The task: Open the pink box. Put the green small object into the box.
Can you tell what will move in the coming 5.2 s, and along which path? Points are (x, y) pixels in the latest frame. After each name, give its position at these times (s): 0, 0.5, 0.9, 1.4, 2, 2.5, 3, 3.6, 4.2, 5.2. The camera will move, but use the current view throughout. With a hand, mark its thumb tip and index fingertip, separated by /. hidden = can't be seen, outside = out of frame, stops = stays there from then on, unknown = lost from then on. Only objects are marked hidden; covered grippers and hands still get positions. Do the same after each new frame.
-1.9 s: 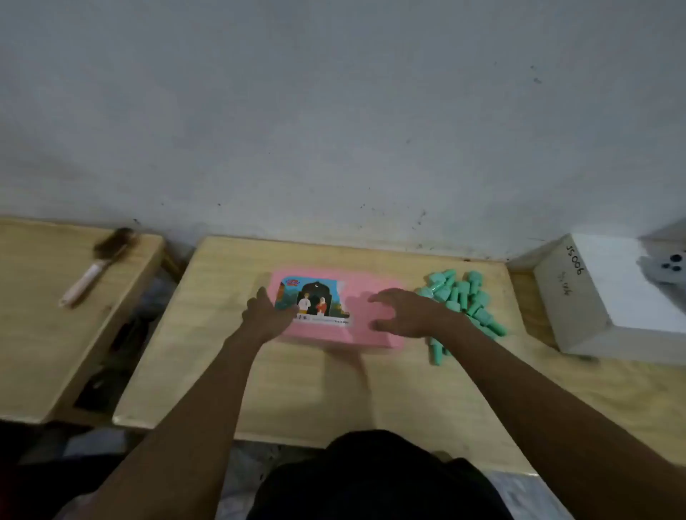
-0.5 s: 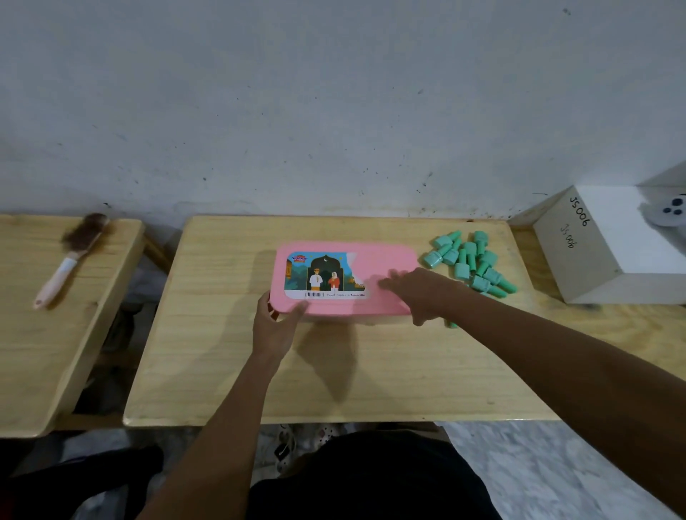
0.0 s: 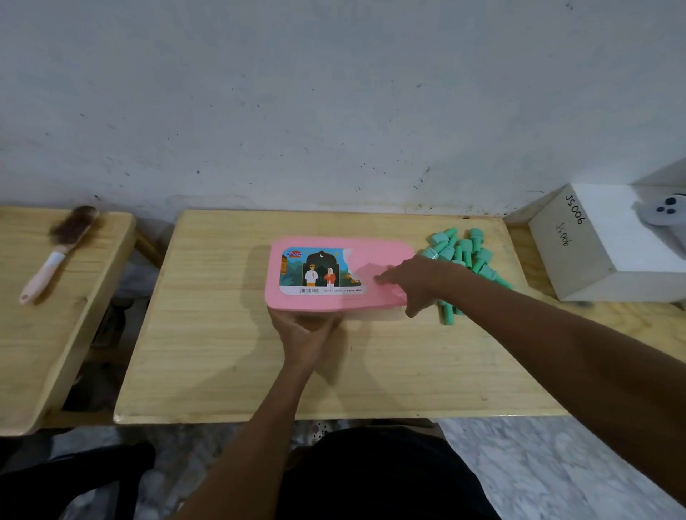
pink lid with picture label: (341, 274) (340, 275) (342, 273) (340, 261) (357, 214) (272, 239) (231, 308) stops
bunch of slim gold cartons: hidden hidden hidden (316, 299) (316, 299) (316, 299) (316, 299) (325, 279) (309, 282) (309, 282)
left hand: (346, 316)/(278, 291) (354, 310)/(285, 291) (352, 309)/(283, 298) (353, 311)/(290, 298) (279, 275)/(239, 284) (238, 256)/(250, 240) (185, 299)/(189, 303) (275, 277)/(273, 269) (276, 278)/(270, 266) (456, 326)/(454, 296)
right hand: (408, 310)/(373, 274) (407, 309)/(373, 272) (406, 301)/(374, 273) (412, 278)/(378, 260) (390, 210)/(380, 197) (272, 314)/(252, 278) (320, 309)/(311, 304) (356, 268)/(377, 265) (346, 287)/(340, 283) (482, 319)/(490, 309)

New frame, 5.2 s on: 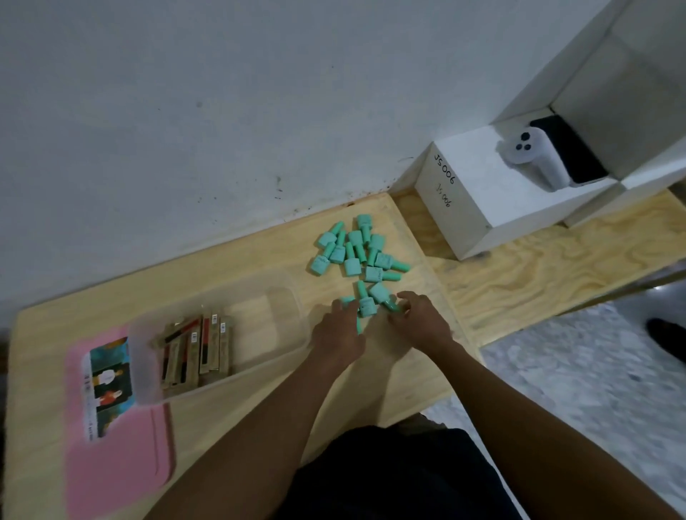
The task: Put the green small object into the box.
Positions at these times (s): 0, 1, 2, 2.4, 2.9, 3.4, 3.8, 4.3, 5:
small green bottle: (352, 309) (332, 289) (253, 294) (258, 291) stops
small green bottle: (385, 297) (367, 290) (273, 289) (275, 290) (275, 288) (276, 288) (271, 284) stops
small green bottle: (366, 300) (366, 300) (366, 300) (366, 300) (366, 300) (366, 300) (366, 300) (366, 300) (373, 286)
left hand: (364, 333)/(355, 299) (331, 284)/(324, 283) (256, 291)/(253, 292) (258, 291)/(258, 293) (261, 289)/(256, 289) (263, 288)/(258, 286) (262, 287)/(255, 286) (282, 291)/(275, 286) (328, 254)/(316, 250)
right hand: (389, 314)/(395, 297) (383, 281)/(382, 288) (272, 281)/(286, 280) (278, 280)/(285, 279) (279, 281)/(281, 273) (279, 283)/(281, 274) (307, 282)/(313, 270) (383, 292)/(386, 290) (366, 289)/(374, 296)

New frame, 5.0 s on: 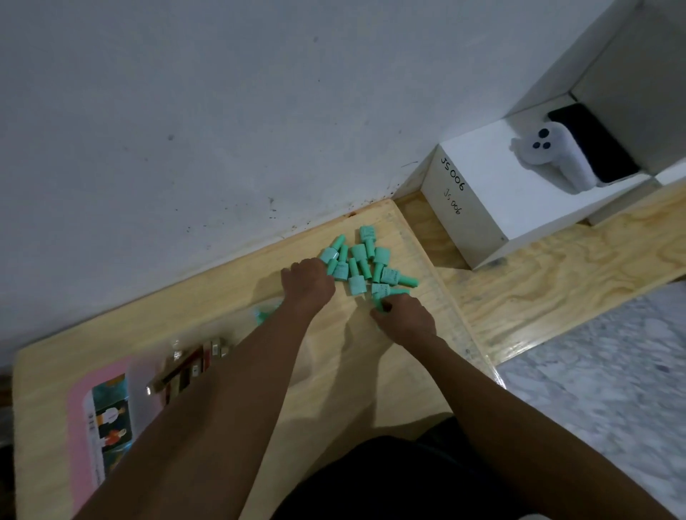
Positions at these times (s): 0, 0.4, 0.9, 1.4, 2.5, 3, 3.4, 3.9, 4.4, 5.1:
small green bottle: (330, 267) (328, 262) (253, 309) (248, 334) (263, 328) stops
small green bottle: (379, 305) (378, 298) (301, 311) (279, 317) (285, 322) stops
small green bottle: (356, 280) (356, 280) (356, 280) (356, 280) (356, 280) (356, 280) (356, 280) (360, 280) (355, 269) (314, 295)
small green bottle: (387, 291) (387, 291) (387, 291) (387, 291) (387, 291) (387, 291) (387, 291) (387, 292) (382, 291) (360, 294)
left hand: (329, 273)/(317, 268) (332, 268)/(326, 266) (253, 304)/(248, 306) (253, 334)/(247, 335) (268, 333)/(265, 328) (268, 332)/(263, 326) (292, 308)/(279, 308) (363, 271)/(347, 263) (359, 267)/(342, 269) (310, 283)/(323, 281)
right hand: (372, 309)/(381, 315) (371, 285)/(377, 300) (294, 313)/(301, 293) (280, 325)/(285, 312) (284, 326)/(288, 313) (285, 323)/(289, 311) (381, 300)/(382, 296) (398, 299)/(399, 285) (393, 296)/(396, 288) (376, 288)/(372, 280)

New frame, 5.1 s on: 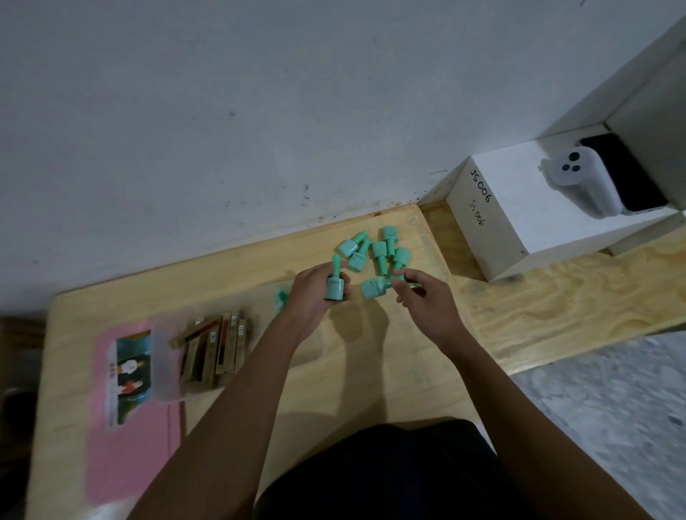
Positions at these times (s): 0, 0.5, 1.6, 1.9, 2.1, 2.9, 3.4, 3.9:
small green bottle: (336, 281) (280, 306) (282, 318) (285, 317) (285, 317) (285, 318) hidden hidden
small green bottle: (379, 285) (330, 303) (302, 314) (301, 314) (301, 314) (301, 317) hidden hidden
left hand: (334, 268)/(346, 268) (282, 284)/(290, 291) (285, 319)/(282, 312) (287, 317)/(283, 310) (287, 318)/(283, 310) (289, 319)/(282, 312) (346, 271)/(343, 261) (370, 259)/(356, 249)
right hand: (395, 281)/(393, 273) (344, 292)/(341, 280) (313, 316)/(308, 302) (312, 316)/(310, 300) (312, 315)/(310, 301) (309, 314)/(310, 297) (412, 290)/(418, 279) (412, 284)/(420, 274)

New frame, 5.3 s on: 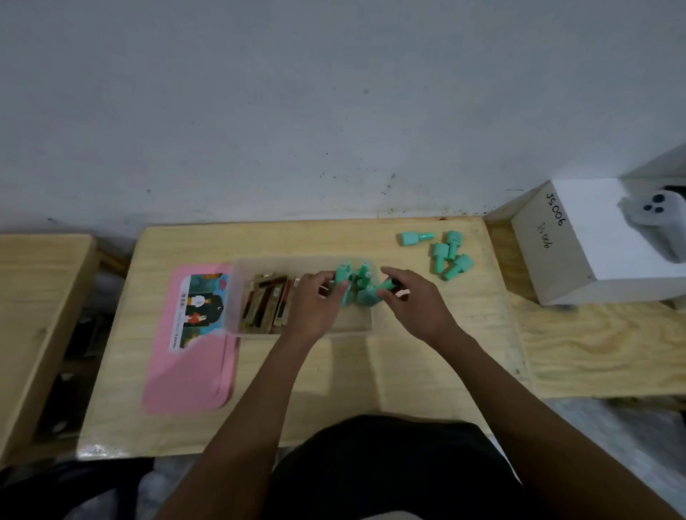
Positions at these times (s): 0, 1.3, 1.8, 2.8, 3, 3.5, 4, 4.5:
small green bottle: (342, 278) (346, 301) (348, 301) hidden hidden hidden hidden hidden
small green bottle: (414, 238) (414, 238) (414, 238) (419, 238) (416, 240) (410, 227) (357, 252) (333, 285)
small green bottle: (460, 266) (460, 266) (460, 266) (456, 267) (456, 270) (454, 272) (391, 290) (368, 312)
left hand: (346, 277)/(346, 284) (346, 313)/(350, 298) (349, 313)/(349, 298) (418, 250)/(415, 227) (414, 245)/(413, 230) (413, 233)/(413, 234) (360, 240)/(363, 243) (335, 288)/(331, 288)
right hand: (379, 292)/(381, 269) (370, 298)/(369, 288) (371, 301)/(370, 287) (460, 276)/(456, 259) (458, 273)/(455, 262) (457, 262)/(453, 265) (400, 281)/(396, 274) (373, 313)/(369, 302)

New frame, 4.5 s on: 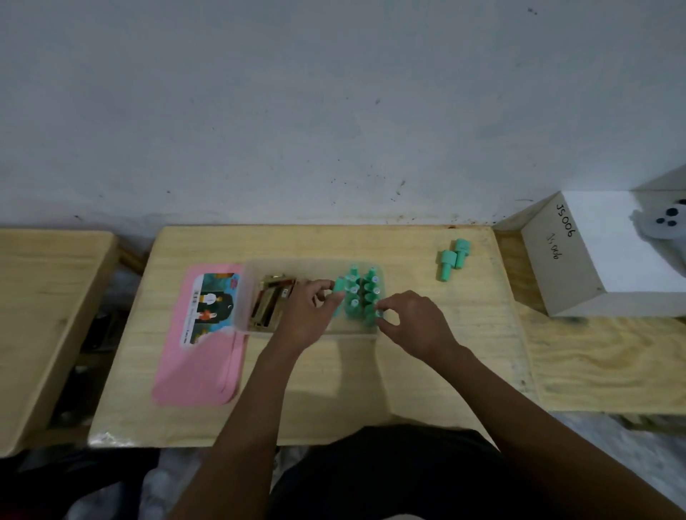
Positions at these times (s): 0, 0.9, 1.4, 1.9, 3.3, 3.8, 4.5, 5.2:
small green bottle: (340, 287) (350, 314) (356, 316) (355, 317) hidden hidden hidden (360, 315)
small green bottle: (447, 264) (447, 264) (447, 264) (447, 264) (447, 264) (447, 264) (442, 262) (387, 265)
small green bottle: (462, 251) (462, 251) (462, 251) (462, 251) (462, 251) (462, 251) (463, 257) (421, 276)
left hand: (341, 290)/(338, 290) (356, 320)/(358, 319) (359, 323)/(360, 322) (358, 321)/(358, 319) (418, 279)/(413, 283) (455, 280)/(439, 275) (438, 259)/(430, 262) (373, 248)/(366, 266)
right hand: (378, 317)/(375, 306) (378, 315)/(375, 306) (378, 316)/(374, 304) (377, 316)/(375, 304) (465, 294)/(463, 292) (473, 267)/(469, 269) (469, 262)/(470, 266) (439, 268)/(433, 267)

